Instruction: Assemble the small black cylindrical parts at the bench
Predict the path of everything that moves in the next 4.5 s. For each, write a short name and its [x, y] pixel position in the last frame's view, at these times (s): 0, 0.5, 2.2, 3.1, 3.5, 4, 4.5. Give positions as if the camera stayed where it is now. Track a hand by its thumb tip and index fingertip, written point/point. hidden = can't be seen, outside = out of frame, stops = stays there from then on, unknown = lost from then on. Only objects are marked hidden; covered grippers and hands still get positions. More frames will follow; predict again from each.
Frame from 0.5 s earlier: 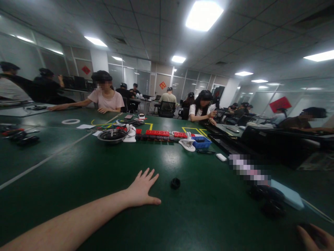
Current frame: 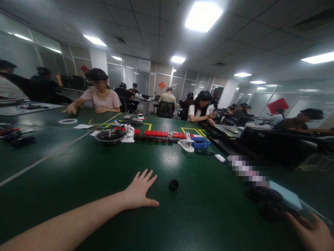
black cylindrical part: [174, 185] [174, 185] hidden [299, 214] hidden hidden hidden
black cylindrical part: [256, 194] [256, 194] [256, 194] [256, 194] [256, 194] [255, 187] hidden

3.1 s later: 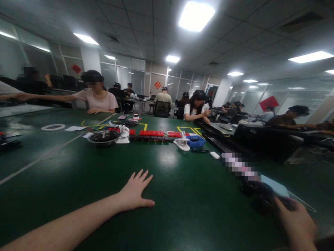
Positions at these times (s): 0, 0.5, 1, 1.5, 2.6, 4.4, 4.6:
black cylindrical part: [248, 188] [248, 188] [246, 181] hidden [144, 155] stops

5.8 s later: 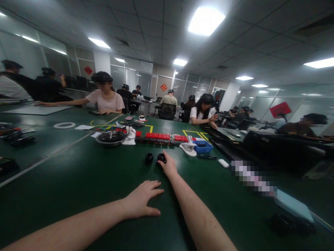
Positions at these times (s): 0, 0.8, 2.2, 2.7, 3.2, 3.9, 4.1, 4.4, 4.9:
black cylindrical part: [304, 227] [304, 227] [304, 227] [304, 227] [304, 227] [304, 227] [300, 225] [295, 223] [194, 191]
black cylindrical part: [281, 224] [281, 224] [189, 191] [147, 174] stops
right hand: [159, 161]/[163, 151] [189, 185]/[188, 179] [191, 197]/[189, 186] [144, 180]/[146, 169] unknown

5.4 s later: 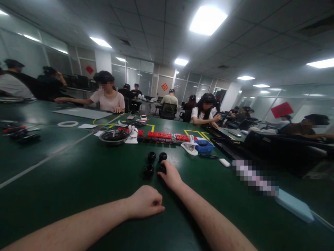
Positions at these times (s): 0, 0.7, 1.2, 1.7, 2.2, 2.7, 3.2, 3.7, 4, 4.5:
black cylindrical part: [161, 168] [165, 169] [162, 157] stops
black cylindrical part: [151, 157] [151, 157] [151, 157] [150, 156] [148, 154] [126, 162] [150, 214] [163, 217] [162, 216] [162, 213]
black cylindrical part: [149, 170] [149, 170] [149, 170] [149, 170] [149, 170] [149, 170] [149, 170] [149, 170] [148, 169] [149, 160]
left hand: [163, 209]/[156, 209] [162, 202]/[156, 203] [146, 155]/[147, 146] [153, 158]/[151, 149] [151, 158]/[149, 151] [129, 166]/[129, 157] [146, 229]/[158, 209] [159, 238]/[172, 214] [160, 238]/[172, 215] [161, 234]/[172, 209]
right hand: [160, 174]/[160, 164] [162, 171]/[166, 157] [169, 163]/[171, 156] [172, 160]/[171, 156] [172, 160]/[171, 156] [171, 161]/[171, 156] [149, 182]/[154, 156] [143, 181]/[147, 156] [145, 171]/[146, 158] [147, 162]/[149, 152]

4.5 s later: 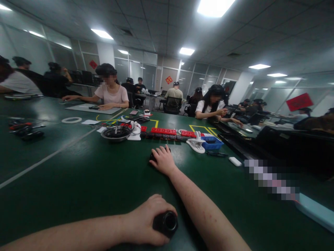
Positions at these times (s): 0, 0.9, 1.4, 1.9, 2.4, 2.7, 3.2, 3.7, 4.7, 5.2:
black cylindrical part: [166, 223] [169, 204] [172, 196] stops
left hand: [166, 247]/[178, 219] [172, 219]/[174, 197] [172, 206]/[170, 192] [173, 209]/[170, 191] stops
right hand: [151, 161]/[153, 150] [179, 205]/[177, 184] [172, 199]/[175, 178] [173, 193]/[178, 173] [176, 201]/[175, 178] [173, 198]/[176, 175] [176, 202]/[173, 178] [171, 201]/[173, 179] [176, 199]/[176, 175] [169, 205]/[174, 176]

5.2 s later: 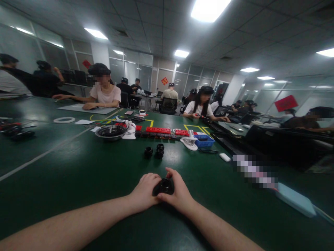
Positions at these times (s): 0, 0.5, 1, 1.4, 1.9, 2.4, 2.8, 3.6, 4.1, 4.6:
right hand: [161, 196]/[166, 170] [166, 192]/[168, 167] [170, 192]/[167, 169] [164, 191]/[168, 168] [169, 190]/[168, 168] [165, 190]/[167, 171] [168, 188]/[169, 167] [171, 191]/[167, 168] [165, 189]/[168, 168] [160, 197]/[163, 171]

